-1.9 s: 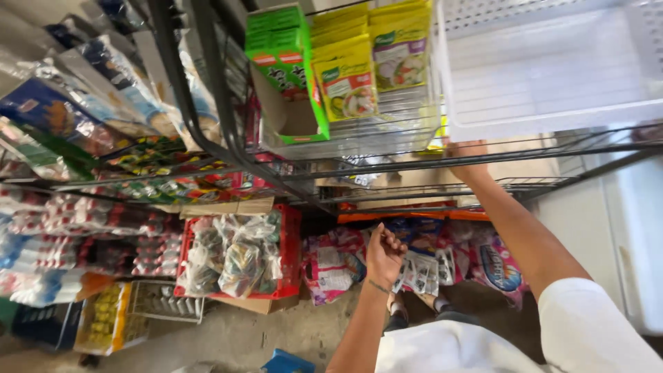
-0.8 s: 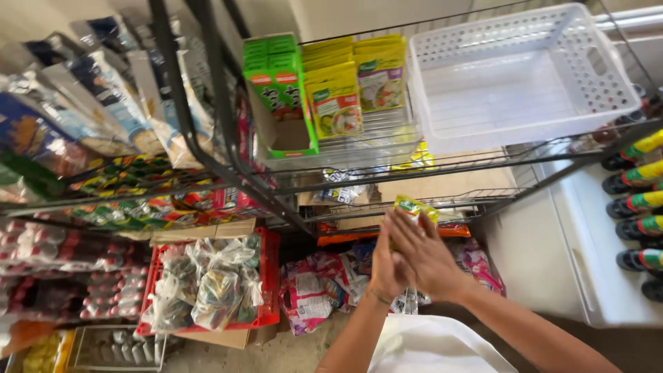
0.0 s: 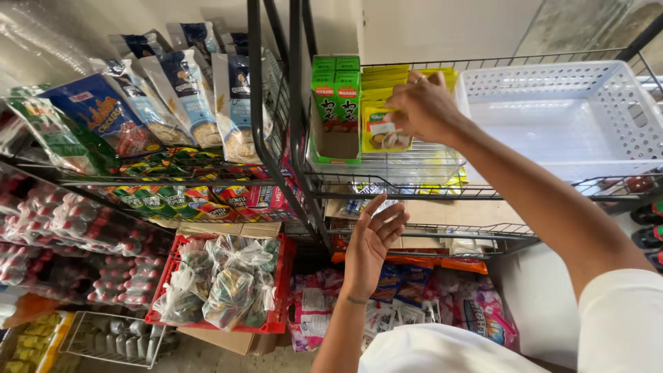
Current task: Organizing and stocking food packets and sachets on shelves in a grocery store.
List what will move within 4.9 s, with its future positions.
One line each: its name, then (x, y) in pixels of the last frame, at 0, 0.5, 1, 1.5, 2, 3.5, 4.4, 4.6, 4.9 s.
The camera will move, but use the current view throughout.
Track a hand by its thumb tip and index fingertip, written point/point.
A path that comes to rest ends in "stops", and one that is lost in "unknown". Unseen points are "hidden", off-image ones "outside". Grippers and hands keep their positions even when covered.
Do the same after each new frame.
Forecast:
yellow Knorr Sinigang miso packet: hidden hidden hidden hidden hidden (402, 247) (398, 132) (399, 114) (372, 136)
left hand: (364, 215)/(383, 195) (362, 213)/(383, 197) (359, 214)/(383, 207) (361, 224)/(379, 218) (358, 249)/(374, 246) (390, 255)/(408, 238) (369, 212)/(372, 203) (355, 196)/(361, 191) (423, 166)/(390, 170)
right hand: (394, 122)/(392, 112) (384, 133)/(382, 110) (386, 133)/(378, 105) (419, 254)/(415, 248) (441, 216)/(442, 191) (400, 250)/(409, 217) (408, 127)/(410, 109) (393, 108)/(398, 91) (373, 134)/(373, 117)

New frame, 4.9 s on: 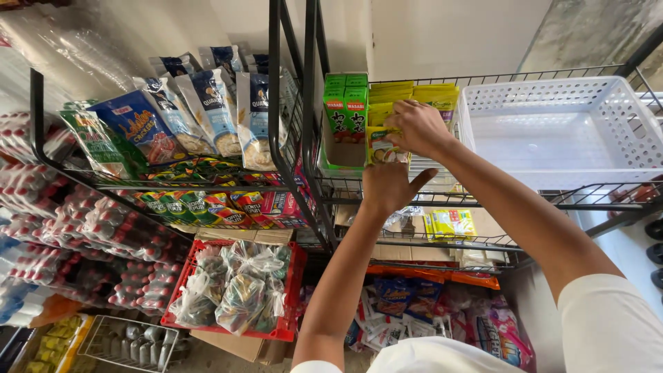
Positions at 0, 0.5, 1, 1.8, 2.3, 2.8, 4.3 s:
yellow Knorr Sinigang miso packet: (450, 224) (450, 224) (450, 224) (444, 227) (438, 228) (441, 229) (411, 246)
left hand: (434, 170)/(403, 175) (442, 190)/(398, 172) (441, 189)/(400, 161) (441, 199)/(430, 176) (411, 284)/(407, 278) (407, 278)/(418, 268) (398, 252)/(399, 248)
right hand: (386, 142)/(387, 127) (410, 153)/(420, 146) (408, 144)/(412, 137) (449, 232)/(450, 213) (449, 236)/(450, 229) (447, 235)/(445, 233) (432, 231)/(424, 218)

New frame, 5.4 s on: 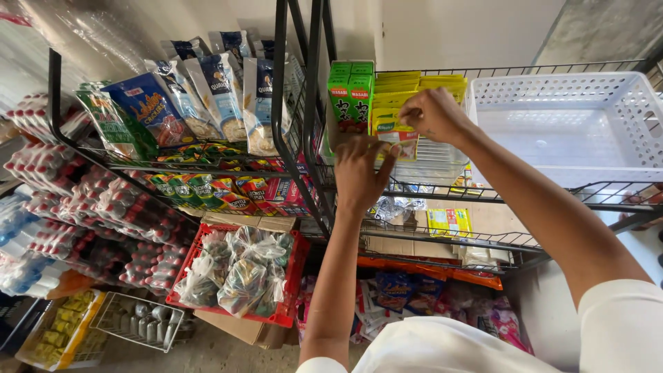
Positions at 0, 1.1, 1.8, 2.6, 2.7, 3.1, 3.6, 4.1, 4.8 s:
yellow Knorr Sinigang miso packet: (449, 222) (446, 216) (422, 239) (405, 244) (389, 254) (399, 198) (399, 132) (389, 140) (396, 133)
left hand: (392, 152)/(382, 145) (404, 169)/(400, 154) (385, 244)/(412, 239) (368, 247)/(389, 237) (375, 251)/(390, 237) (373, 211)/(380, 198) (379, 133)/(383, 126) (417, 170)/(397, 161) (422, 177)/(388, 163)
right hand: (406, 119)/(401, 114) (456, 220)/(460, 213) (442, 255)/(422, 243) (384, 283)/(374, 263) (388, 263)/(374, 224) (427, 197)/(424, 182) (404, 114)/(405, 101) (393, 134)/(393, 120) (406, 140)/(415, 109)

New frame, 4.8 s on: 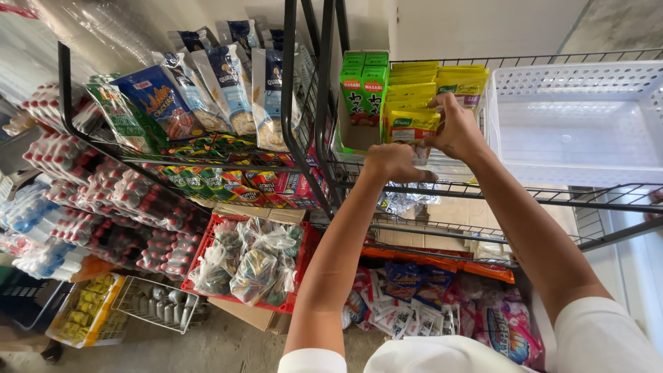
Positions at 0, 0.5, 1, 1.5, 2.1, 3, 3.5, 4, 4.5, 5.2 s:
yellow Knorr Sinigang miso packet: hidden hidden hidden hidden hidden (409, 260) (401, 260) (420, 187) (404, 132) (403, 137)
left hand: (438, 182)/(402, 164) (438, 183)/(406, 163) (435, 181)/(403, 160) (433, 177)/(410, 161) (429, 166)/(403, 154) (400, 254)/(426, 248) (372, 263)/(403, 248) (415, 188)/(413, 182) (405, 134)/(390, 130) (434, 165)/(402, 169)
right hand: (422, 142)/(434, 108) (413, 144)/(441, 98) (412, 147)/(434, 119) (432, 243)/(431, 240) (458, 210)/(458, 206) (402, 306)/(404, 262) (385, 293)/(378, 256) (437, 188)/(436, 165) (418, 120)/(412, 112) (417, 121)/(433, 111)

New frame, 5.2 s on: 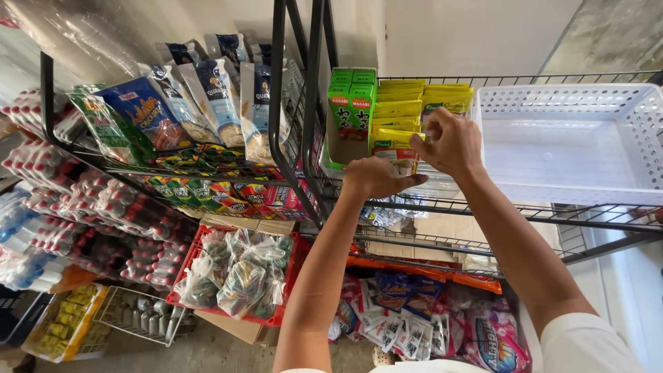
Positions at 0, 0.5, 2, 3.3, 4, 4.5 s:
Stateside Paminta pepper pack: hidden hidden hidden (482, 282) (458, 297) (491, 291)
left hand: (427, 183)/(395, 185) (425, 182)/(387, 188) (397, 174)/(394, 177) (487, 319)/(484, 316) (442, 324)/(432, 295) (466, 292)/(461, 285)
right hand: (410, 138)/(425, 129) (414, 153)/(433, 153) (509, 229)/(510, 223) (520, 271)/(511, 269) (496, 279)/(487, 277) (521, 297)/(544, 273)

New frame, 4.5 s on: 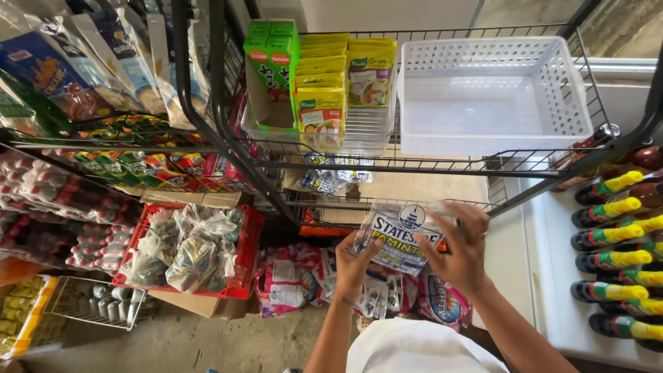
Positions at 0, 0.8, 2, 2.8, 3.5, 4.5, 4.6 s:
Stateside Paminta pepper pack: (399, 237) (492, 240) (497, 21) (469, 37) (438, 57) stops
Stateside Paminta pepper pack: hidden hidden hidden hidden hidden (383, 225) (375, 239)
left hand: (380, 242)/(377, 236) (442, 234)/(432, 236) (455, 31)/(457, 9) (432, 53)/(458, 6) (390, 211)/(390, 204) (376, 254)/(373, 252) (360, 259)/(350, 242)
right hand: (415, 239)/(430, 214) (497, 263)/(515, 207) (501, 39)/outside (465, 54)/(494, 14) (443, 64)/(478, 13) (394, 211)/(389, 215) (381, 225)/(380, 222)

